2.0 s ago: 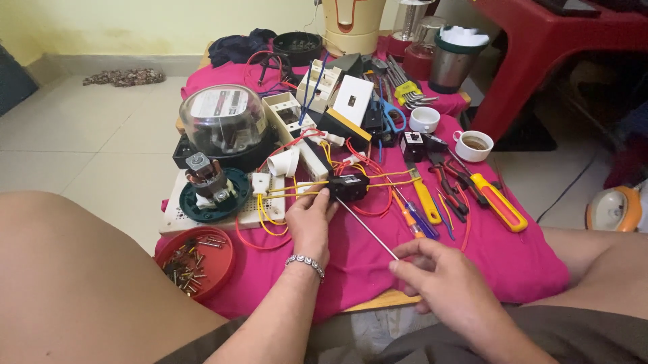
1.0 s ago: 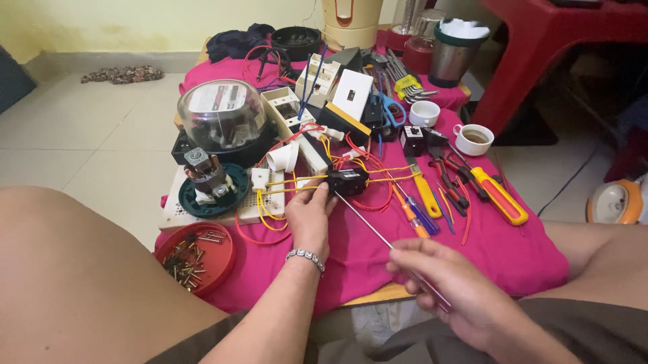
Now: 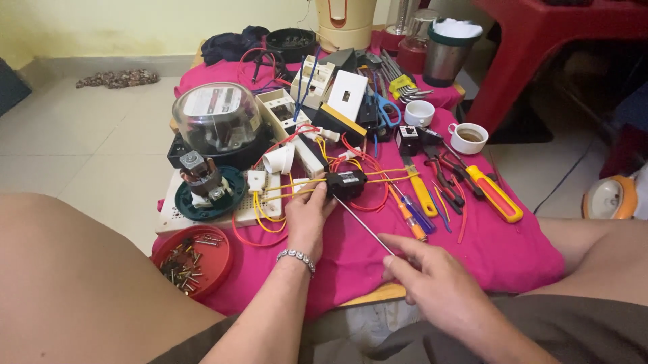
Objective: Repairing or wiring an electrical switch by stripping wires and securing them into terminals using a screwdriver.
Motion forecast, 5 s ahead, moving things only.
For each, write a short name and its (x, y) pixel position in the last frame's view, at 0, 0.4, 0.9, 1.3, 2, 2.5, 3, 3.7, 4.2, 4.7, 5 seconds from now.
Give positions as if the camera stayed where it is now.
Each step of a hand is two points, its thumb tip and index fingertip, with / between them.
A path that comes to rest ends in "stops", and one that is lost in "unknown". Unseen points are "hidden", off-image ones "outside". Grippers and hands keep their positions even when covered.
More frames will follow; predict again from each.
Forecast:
long red-handled screwdriver: (389, 251) (385, 249) (379, 246) (381, 242) (384, 242) (409, 188) (411, 179) stops
black breaker switch with yellow wires: (346, 185) (346, 183) (344, 181) (343, 176) (342, 172) (348, 168) (367, 193) stops
left hand: (321, 186)/(325, 174) (320, 185)/(327, 178) (317, 184)/(323, 179) (317, 181)/(321, 176) (315, 177)/(319, 172) (318, 172)/(327, 175) (339, 182)/(340, 190) (336, 185)/(336, 191) (332, 182)/(335, 186) (332, 183)/(330, 189) (329, 182)/(327, 189)
right hand: (391, 264)/(380, 243) (389, 264)/(380, 242) (388, 254)/(368, 240) (392, 249)/(370, 236) (394, 243)/(369, 234) (390, 205)/(396, 199) (391, 190)/(398, 180) (391, 197)/(395, 189) stops

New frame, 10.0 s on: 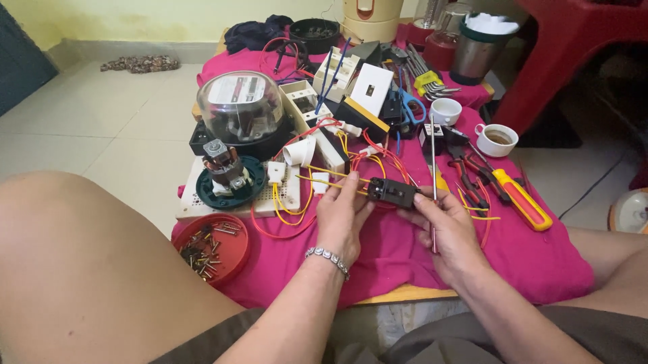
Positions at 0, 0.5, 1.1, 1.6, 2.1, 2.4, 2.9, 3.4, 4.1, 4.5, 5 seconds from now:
long red-handled screwdriver: (434, 183) (429, 174) (480, 172) (482, 169) (497, 179) (494, 178) (493, 176) (432, 192) (463, 186) (418, 184) (412, 187)
black breaker switch with yellow wires: (392, 192) (369, 184) (378, 186) (376, 185) (366, 181) (380, 188) (376, 185) (377, 175) (434, 180) (389, 198) (384, 205)
left hand: (356, 170)/(356, 177) (342, 171)/(342, 176) (347, 175)/(351, 178) (345, 178)/(350, 179) (335, 176)/(340, 179) (348, 175)/(352, 175) (345, 176)/(349, 176) (349, 175)/(352, 167) (377, 204)/(396, 171) (359, 160)/(361, 164) (365, 168)/(361, 166)
right hand: (419, 199)/(422, 191) (414, 193)/(417, 177) (458, 176)/(458, 179) (456, 175)/(463, 173) (478, 169)/(479, 180) (470, 173)/(475, 180) (473, 166)/(476, 177) (411, 189)/(415, 192) (445, 175)/(454, 190) (401, 205)/(402, 192) (397, 211)/(394, 195)

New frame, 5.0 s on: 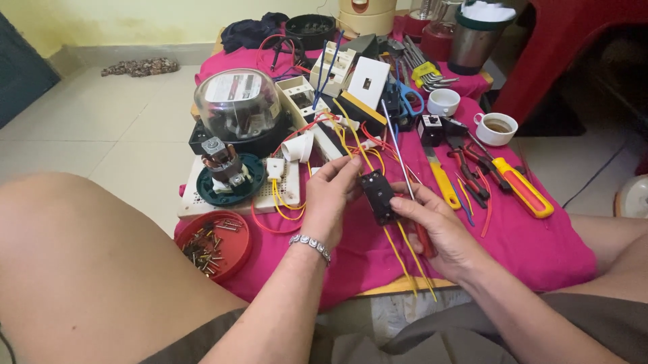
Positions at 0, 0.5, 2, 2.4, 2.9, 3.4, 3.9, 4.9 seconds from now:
long red-handled screwdriver: (406, 178) (399, 186) (409, 175) (404, 183) (418, 175) (458, 167) (489, 111) (525, 151)
black breaker switch with yellow wires: (379, 197) (373, 203) (377, 191) (383, 193) (399, 179) (436, 149) (468, 93) (405, 108)
left hand: (359, 161)/(356, 159) (362, 166)/(358, 167) (379, 173)/(356, 171) (394, 182)/(366, 177) (385, 175)/(374, 156) (386, 174)/(377, 151) (401, 179)/(396, 158) (393, 186)/(396, 173)
right hand: (391, 203)/(389, 187) (386, 211)/(382, 196) (391, 200)/(396, 185) (380, 214)/(398, 188) (400, 191)/(416, 174) (435, 166)/(448, 159) (462, 111)/(490, 101) (509, 164)/(525, 163)

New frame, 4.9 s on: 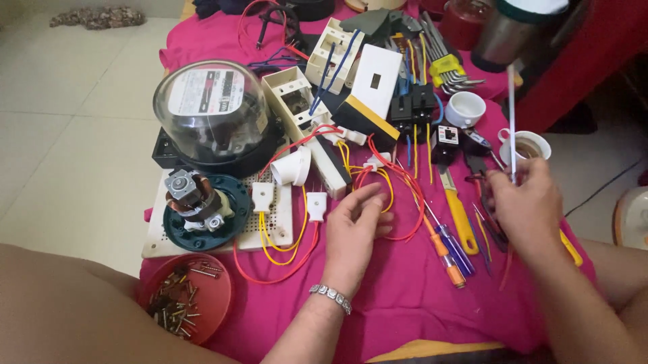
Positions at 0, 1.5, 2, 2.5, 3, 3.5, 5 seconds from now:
long red-handled screwdriver: (512, 160) (418, 193) (429, 228) (398, 255) (392, 260) (395, 255) (396, 255)
black breaker switch with white end label: (446, 145) (392, 212) (328, 194) (331, 191) (332, 193) (329, 194) (333, 186)
left hand: (377, 204)/(381, 188) (379, 194)/(377, 204) (303, 191)/(320, 184) (305, 193)/(321, 185) (307, 188)/(318, 182) (304, 191)/(317, 188) (310, 186)/(322, 176)
right hand: (497, 174)/(513, 173) (414, 231)/(415, 199) (429, 249)/(425, 212) (405, 277)/(394, 250) (401, 278)/(385, 254) (406, 269)/(391, 252) (417, 257)/(403, 266)

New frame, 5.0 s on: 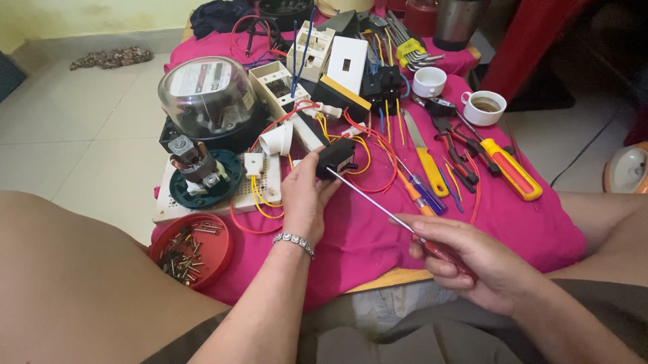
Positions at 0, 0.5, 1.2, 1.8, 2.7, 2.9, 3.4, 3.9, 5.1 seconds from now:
long red-handled screwdriver: (401, 223) (400, 219) (394, 227) (402, 221) (408, 214) (408, 221) (411, 229) (415, 229) (419, 235)
black breaker switch with white end label: (335, 158) (334, 153) (330, 154) (332, 156) (331, 158) (334, 159) (349, 158) (353, 162) (361, 165)
left hand: (312, 156)/(324, 146) (311, 152)/(322, 143) (308, 152)/(318, 144) (309, 154)/(321, 146) (309, 155)/(321, 148) (311, 155)/(323, 148) (328, 154)/(339, 148) (334, 157)/(345, 152) (341, 160)/(351, 153)
right hand: (423, 225)/(408, 234) (410, 239)/(395, 215) (399, 242)/(391, 235) (405, 240)/(394, 216) (416, 238)/(405, 215) (425, 220)/(405, 225) (422, 233)/(414, 252) (421, 230)/(406, 238) (415, 225)/(401, 236)

